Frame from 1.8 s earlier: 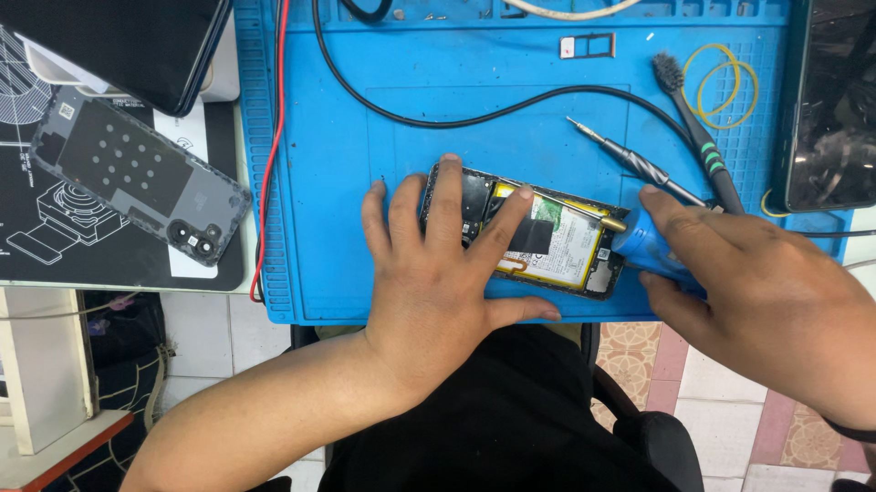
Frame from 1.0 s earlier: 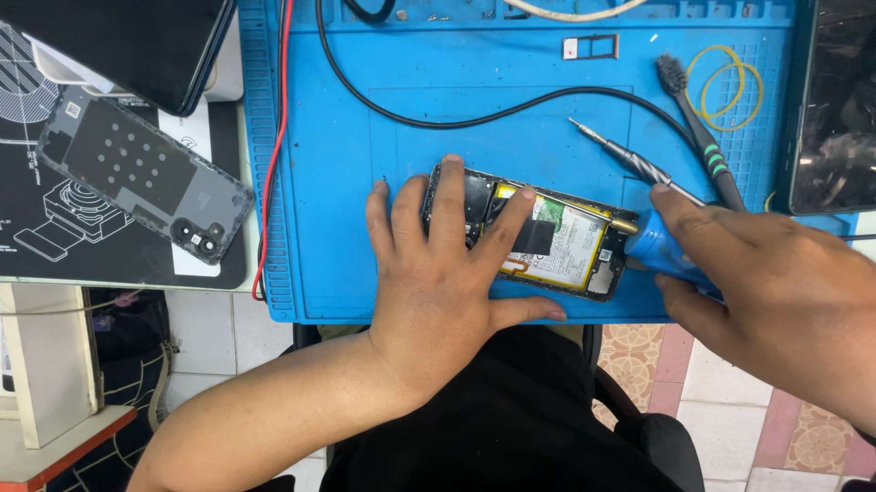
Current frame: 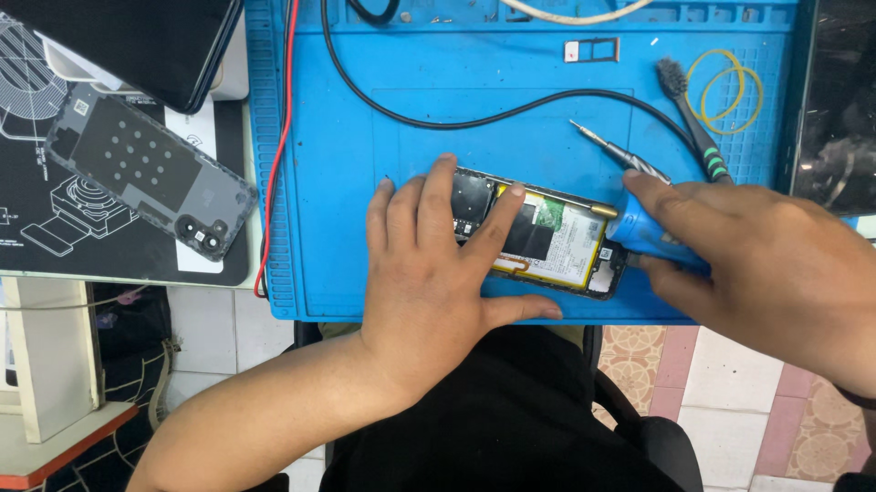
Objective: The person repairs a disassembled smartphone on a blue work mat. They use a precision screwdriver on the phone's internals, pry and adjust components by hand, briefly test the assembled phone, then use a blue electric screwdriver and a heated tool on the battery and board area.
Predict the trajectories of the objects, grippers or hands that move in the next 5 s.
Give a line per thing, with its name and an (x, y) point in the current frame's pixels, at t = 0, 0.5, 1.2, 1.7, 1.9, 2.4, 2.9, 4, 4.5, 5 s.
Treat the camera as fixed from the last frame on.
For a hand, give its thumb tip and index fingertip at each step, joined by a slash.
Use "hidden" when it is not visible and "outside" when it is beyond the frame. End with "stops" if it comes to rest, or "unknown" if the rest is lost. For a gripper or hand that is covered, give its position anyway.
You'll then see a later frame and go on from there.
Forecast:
blue electric tool with metal shaft: (650, 230) (646, 215) (639, 205) (632, 196) (642, 185) (626, 219) (623, 233) (628, 243) stops
left hand: (556, 318)/(515, 192) (558, 309)/(511, 183) (552, 309)/(508, 183) (549, 305)/(505, 181) (528, 293)/(496, 191) (509, 279)/(436, 166) (497, 287)/(420, 100) (507, 288)/(429, 95) (508, 287)/(431, 97) (509, 285)/(438, 100)
right hand: (651, 270)/(637, 179) (651, 257)/(630, 165) (648, 250)/(616, 157) (641, 237)/(603, 151) (651, 229)/(612, 143) (635, 258)/(598, 172) (620, 273)/(595, 181) (634, 282)/(600, 195) (632, 285)/(598, 194) (632, 287)/(609, 199)

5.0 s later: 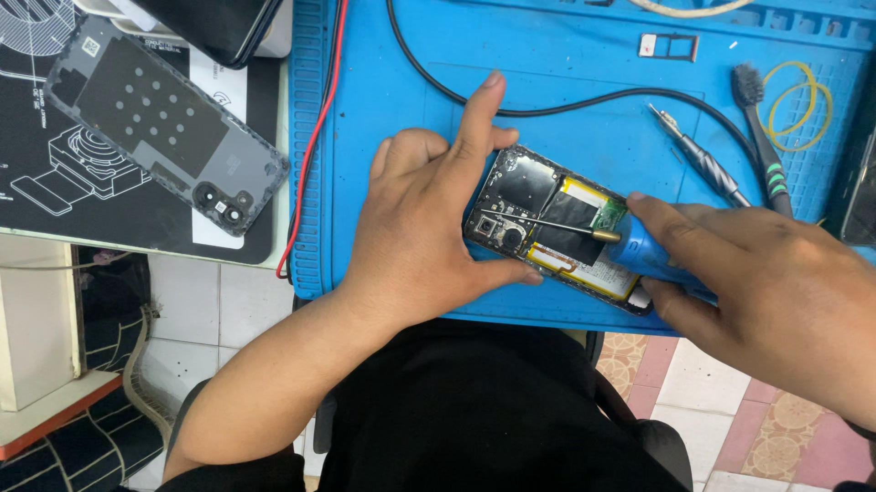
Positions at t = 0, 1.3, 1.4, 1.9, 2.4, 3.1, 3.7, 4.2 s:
opened smartphone with exposed battery: (565, 231) (595, 217) stops
blue electric tool with metal shaft: (652, 253) (666, 289) (667, 281) (661, 283) (659, 284) (658, 287) (659, 277) (789, 251)
left hand: (533, 284)/(496, 83) (522, 275)/(470, 85) (525, 277)/(474, 86) (529, 276)/(478, 90) (528, 278)/(484, 91) (526, 275)/(490, 93) (526, 277)/(495, 96) (488, 278)/(487, 222)
right hand: (650, 294)/(637, 203) (665, 320)/(660, 224) (668, 314)/(661, 226) (672, 316)/(657, 229) (665, 318)/(652, 231) (670, 320)/(650, 235) (665, 305)/(661, 219) (745, 276)/(785, 187)

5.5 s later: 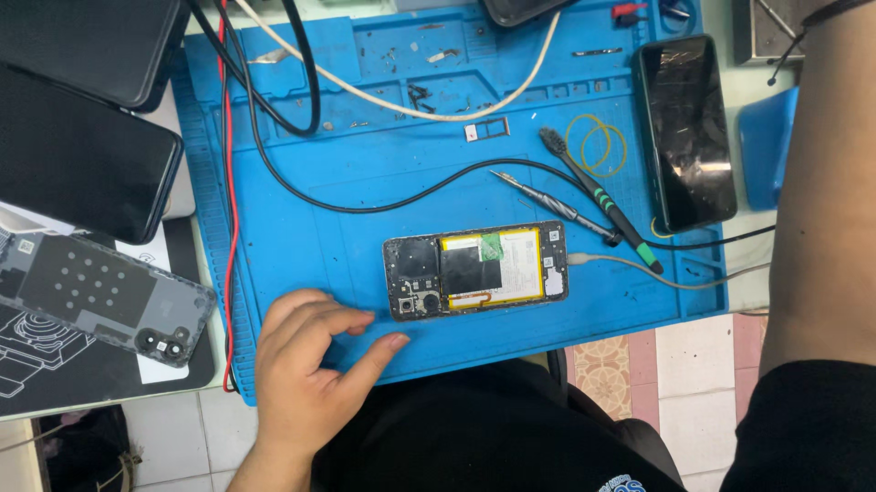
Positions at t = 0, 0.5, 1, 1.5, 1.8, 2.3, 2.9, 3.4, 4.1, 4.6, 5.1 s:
black smartphone with dark blue case: (524, 10) (524, 10) outside outside outside outside outside outside hidden hidden hidden
left hand: (398, 339)/(364, 320) (408, 341)/(377, 324) (416, 350)/(388, 329) (426, 361)/(396, 346) (435, 367)/(402, 358) (410, 387)/(417, 382) (371, 369)/(366, 357) (369, 353)/(368, 343) (416, 346)/(396, 328) stops

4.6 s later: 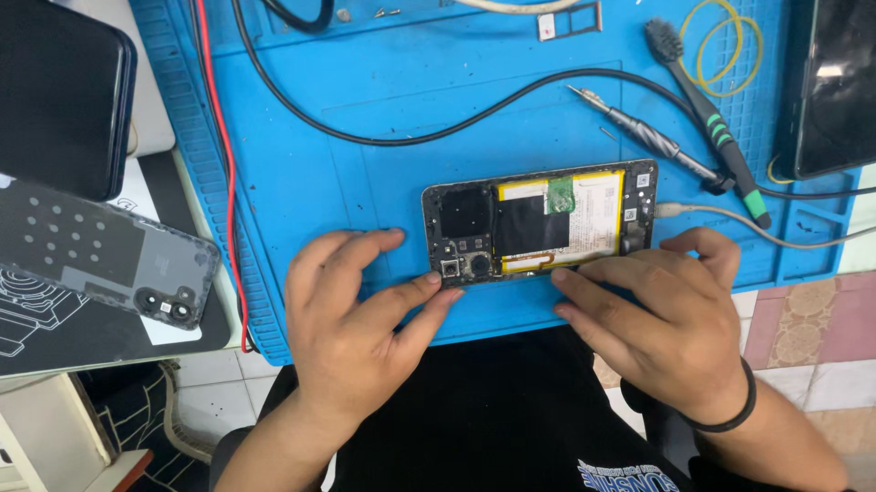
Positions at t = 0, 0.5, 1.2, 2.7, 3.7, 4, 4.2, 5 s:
opened smartphone with exposed battery: (539, 221) (540, 223) (529, 225) (531, 220) (539, 216) (544, 218) (544, 217) (554, 202)
left hand: (450, 296)/(426, 280) (453, 297)/(429, 281) (461, 292)/(437, 275) (462, 285)/(438, 268) (465, 284)/(442, 267) (466, 284)/(444, 267) (465, 284)/(441, 266) (480, 268)/(479, 171)
right hand: (563, 305)/(563, 280) (536, 301)/(530, 289) (530, 290)/(515, 284) (533, 285)/(519, 274) (534, 271)/(520, 262) (550, 278)/(540, 258) (552, 276)/(531, 260) (573, 253)/(580, 256)

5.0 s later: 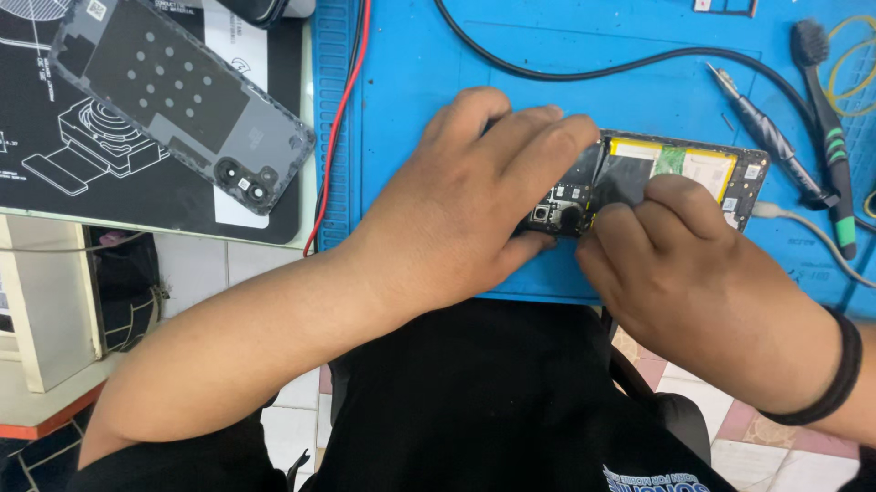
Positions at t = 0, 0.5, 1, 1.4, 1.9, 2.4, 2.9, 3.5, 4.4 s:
opened smartphone with exposed battery: (643, 184) (645, 186) (645, 186) (645, 186) (645, 186) (645, 186) (646, 188) (647, 201) (611, 214)
left hand: (538, 243)/(585, 131) (530, 247)/(567, 129) (490, 230)/(520, 141) (536, 298)/(566, 205) (473, 351)/(476, 280) (436, 324)/(429, 257) (481, 269)/(453, 144) (503, 258)/(494, 111) (495, 275)/(488, 131)
right hand: (625, 255)/(633, 259) (724, 308)/(729, 292) (688, 327)/(684, 306) (669, 335)/(677, 291) (812, 350)/(830, 354) outside (664, 271)/(724, 191) (641, 294)/(723, 201) (736, 215)/(753, 177)

